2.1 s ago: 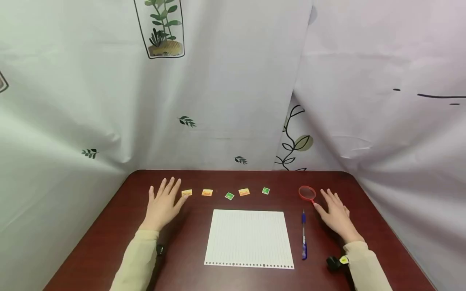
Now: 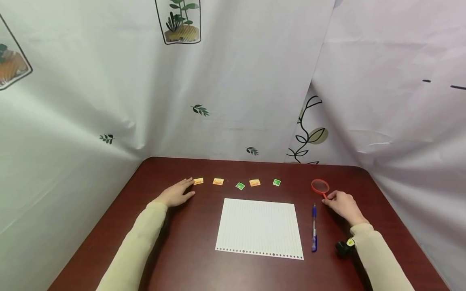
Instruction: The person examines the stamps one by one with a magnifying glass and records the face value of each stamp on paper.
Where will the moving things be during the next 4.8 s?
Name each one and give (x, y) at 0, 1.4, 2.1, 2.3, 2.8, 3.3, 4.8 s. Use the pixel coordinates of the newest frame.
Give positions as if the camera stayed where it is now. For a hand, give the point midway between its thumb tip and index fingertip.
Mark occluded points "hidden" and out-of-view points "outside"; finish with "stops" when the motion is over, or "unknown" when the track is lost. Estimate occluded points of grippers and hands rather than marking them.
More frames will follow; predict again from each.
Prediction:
red magnifying glass: (321, 188) (285, 161) (233, 159) (223, 159) (208, 169) (204, 178) (203, 181)
right hand: (326, 204) (288, 174) (236, 173) (225, 174) (210, 183) (208, 191) (207, 193)

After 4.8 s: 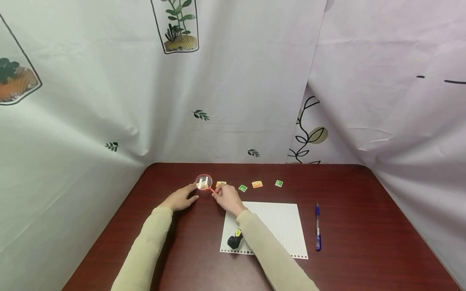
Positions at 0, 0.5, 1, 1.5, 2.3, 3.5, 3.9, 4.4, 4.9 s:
red magnifying glass: (205, 184) (217, 176) (247, 169) (290, 162) (338, 175) (348, 195) stops
right hand: (210, 196) (222, 190) (252, 182) (296, 178) (345, 192) (358, 211) (358, 211) (357, 211) (359, 207)

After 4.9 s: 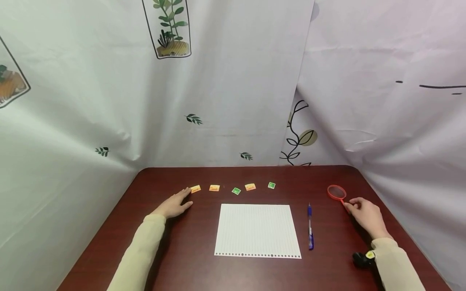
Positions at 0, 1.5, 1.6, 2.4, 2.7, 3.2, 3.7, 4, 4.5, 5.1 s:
blue ballpoint pen: (310, 226) (310, 226) (310, 227) (294, 215) (293, 213) (291, 208) (290, 192) (293, 181) (295, 174) (285, 174)
white lined sheet of paper: (257, 230) (257, 229) (257, 229) (259, 224) (262, 223) (267, 220) stops
left hand: (186, 197) (221, 225) (221, 225) (224, 222) unknown
right hand: (348, 205) (310, 212) (309, 212) (308, 211) (307, 212) (307, 213) (303, 206) (298, 200) (290, 194) (270, 190)

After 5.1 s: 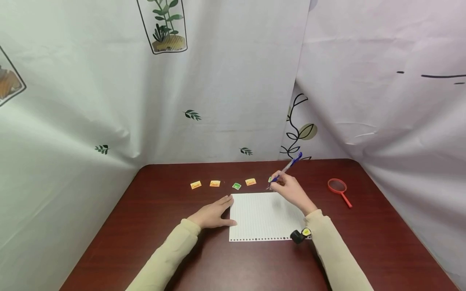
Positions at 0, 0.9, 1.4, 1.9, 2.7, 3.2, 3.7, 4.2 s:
blue ballpoint pen: (285, 170) (264, 180) (258, 186) (254, 190) (254, 189) stops
right hand: (270, 185) (245, 190) (241, 195) stops

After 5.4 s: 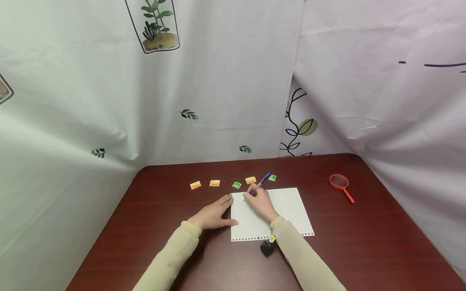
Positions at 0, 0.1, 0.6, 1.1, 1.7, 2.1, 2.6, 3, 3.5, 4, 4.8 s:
blue ballpoint pen: (259, 184) (260, 185) (260, 184) (259, 185) (261, 184) (259, 184) (260, 182) (260, 182) (262, 182) (265, 183) (276, 184)
right hand: (243, 196) (243, 196) (243, 196) (244, 196) (244, 197) (244, 197) (245, 195) (245, 195) (247, 194) (246, 190) (260, 186)

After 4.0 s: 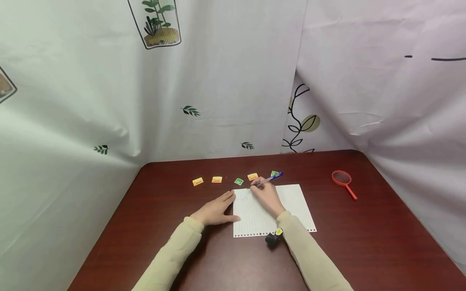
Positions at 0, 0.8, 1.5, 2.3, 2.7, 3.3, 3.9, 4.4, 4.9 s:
blue ballpoint pen: (267, 180) (278, 181) (303, 183) (323, 191) (326, 198) (324, 203) (324, 204) (319, 206) (320, 206)
right hand: (248, 187) (262, 183) (288, 183) (311, 184) (315, 188) (317, 193) stops

